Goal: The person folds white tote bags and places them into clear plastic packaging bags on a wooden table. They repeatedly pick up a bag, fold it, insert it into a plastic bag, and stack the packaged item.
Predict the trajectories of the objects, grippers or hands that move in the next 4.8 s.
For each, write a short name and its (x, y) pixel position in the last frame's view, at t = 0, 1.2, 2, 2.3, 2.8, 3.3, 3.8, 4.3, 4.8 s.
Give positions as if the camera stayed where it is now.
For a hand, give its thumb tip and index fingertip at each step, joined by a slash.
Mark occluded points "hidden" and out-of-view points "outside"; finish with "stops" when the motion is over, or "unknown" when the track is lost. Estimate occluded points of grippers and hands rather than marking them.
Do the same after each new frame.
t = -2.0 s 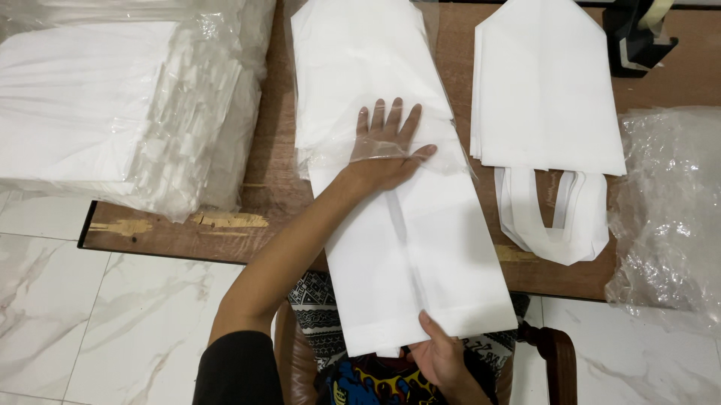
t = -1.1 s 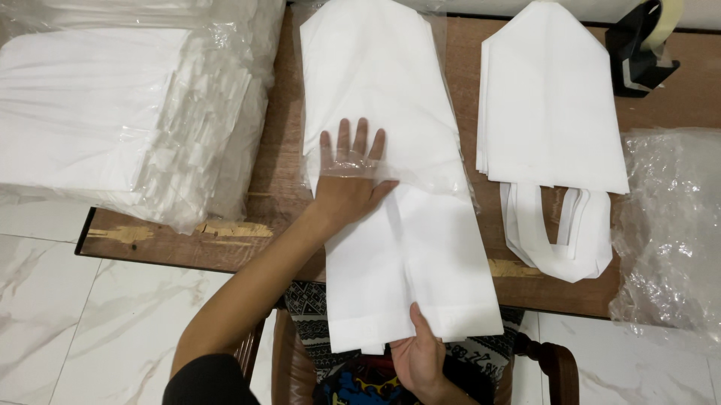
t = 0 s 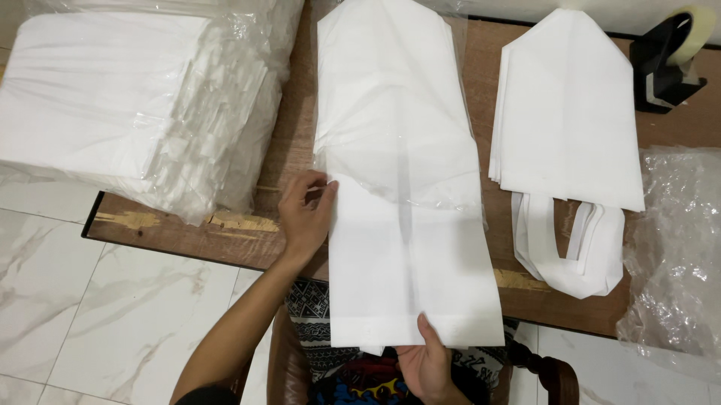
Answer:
bunch of white tote bags: (406, 208) (403, 203) (396, 130) (389, 102) (387, 76) (388, 83) stops
left hand: (332, 183)/(325, 175) (335, 222)/(333, 207) (383, 176)/(391, 172) (395, 181)/(396, 161) (401, 177)/(405, 166) (398, 190)/(402, 180) (295, 58)/(292, 62) outside/(316, 19) (303, 45)/(317, 48)
right hand: (421, 314)/(404, 302) (411, 302)/(392, 295) (397, 207)/(394, 194) (403, 163)/(396, 158) (385, 122)/(361, 128) (403, 146)/(393, 146) (536, 98)/(516, 78) (473, 1)/(459, 12) (484, 51)/(469, 51)

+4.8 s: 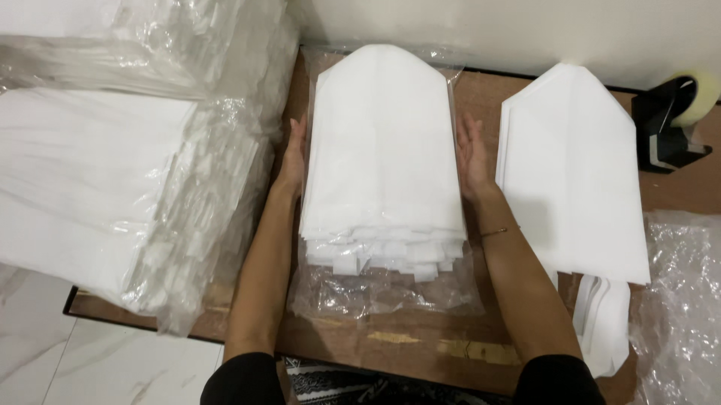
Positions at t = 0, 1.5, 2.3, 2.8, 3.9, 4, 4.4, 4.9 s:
bunch of white tote bags: (572, 174) (572, 174) (572, 174) (572, 174) (572, 174) (570, 179) (578, 191) (579, 220)
clear plastic packaging bag: (384, 178) (384, 200) (384, 194) (387, 185) (405, 186) stops
left hand: (294, 119)/(308, 112) (392, 312)/(394, 305) (382, 310)/(386, 300) (375, 299)/(379, 287) (543, 262)/(517, 232) (540, 267)/(515, 238) (541, 282)/(523, 238) (562, 306)/(553, 267)
right hand: (482, 120)/(465, 112) (359, 270)/(356, 265) (353, 274)/(350, 259) (447, 361)/(435, 320) (622, 255)/(647, 246) (627, 255)/(644, 246) (652, 278)/(666, 250) (649, 311)/(695, 289)

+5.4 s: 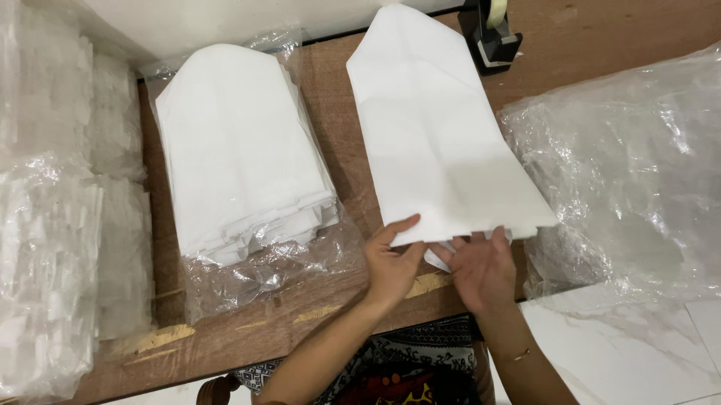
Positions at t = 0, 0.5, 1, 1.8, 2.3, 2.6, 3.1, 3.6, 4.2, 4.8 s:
bunch of white tote bags: (445, 163) (462, 187) (421, 232) (395, 294) (351, 287) (342, 291) (340, 287) (316, 271) (300, 250) (275, 213)
clear plastic packaging bag: (244, 169) (244, 169) (218, 177) (225, 173) (226, 188) (223, 187) (236, 176) (218, 201) (233, 180) (221, 176)
left hand: (425, 239)/(418, 217) (369, 312)/(363, 298) (241, 281)/(254, 258) (220, 262)/(273, 231) (259, 269)/(291, 250) (252, 249)/(287, 226) (247, 254)/(255, 237) (224, 315)/(202, 297) (225, 290)/(233, 279) (257, 271)/(257, 248)
right hand: (496, 229)/(482, 210) (494, 245)/(497, 229) (512, 317)/(502, 300) (464, 376)/(456, 373) (410, 355)/(398, 344) (398, 359)/(386, 346) (399, 357)/(380, 343) (365, 332)/(349, 324) (335, 336)/(340, 334) (291, 284)/(283, 277)

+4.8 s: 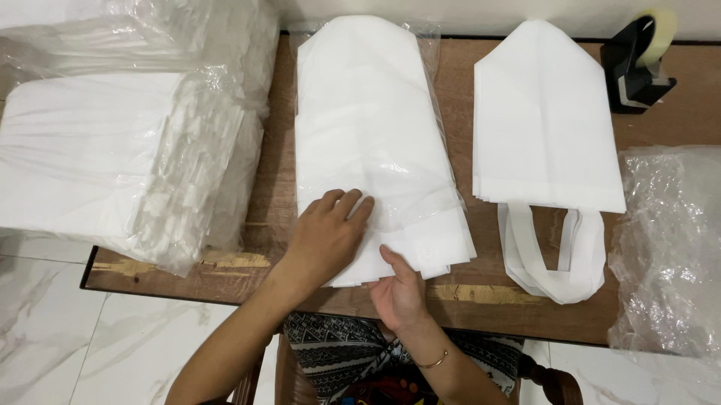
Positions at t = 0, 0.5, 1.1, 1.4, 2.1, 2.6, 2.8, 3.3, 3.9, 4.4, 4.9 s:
bunch of white tote bags: (377, 180) (370, 124) (366, 98) stops
left hand: (360, 225)/(366, 204) (368, 219)/(375, 205) (362, 215)/(373, 200) (367, 226)/(379, 213) (382, 240)/(383, 235) (379, 247)/(384, 238) (376, 243)/(381, 233) (376, 240)/(381, 232) (386, 232)/(389, 218) (531, 199)/(503, 163) (511, 200)/(496, 174)
right hand: (381, 249)/(370, 241) (377, 171)/(354, 194) (383, 156)/(363, 157) (374, 199)/(370, 172) (369, 230)/(360, 221) (365, 215)/(362, 201) (363, 211)/(364, 195) (365, 237)/(369, 213) (465, 259)/(454, 234) (594, 194)/(626, 183) (606, 200)/(618, 187)

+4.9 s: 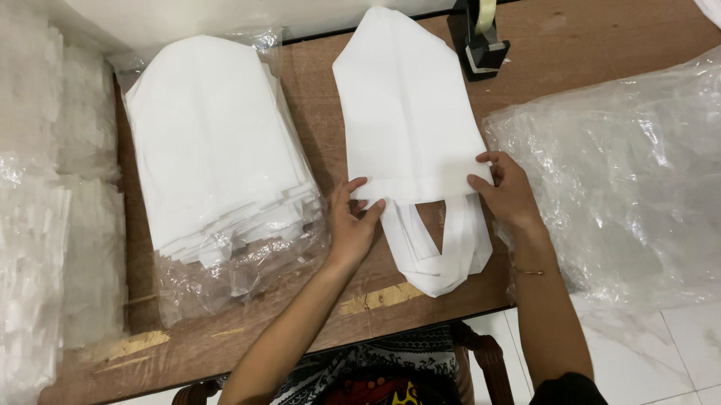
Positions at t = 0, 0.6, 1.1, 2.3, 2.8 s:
bunch of white tote bags: (410, 110) (406, 129) (410, 142) (387, 166) (401, 201)
left hand: (384, 202)/(366, 179) (398, 250)/(380, 205) (366, 234)/(374, 217) (364, 228)/(370, 231) (405, 294)/(420, 297)
right hand: (471, 176)/(479, 160) (469, 217)/(475, 185) (503, 205)/(504, 192) (510, 266)/(527, 251) (488, 243)/(457, 235)

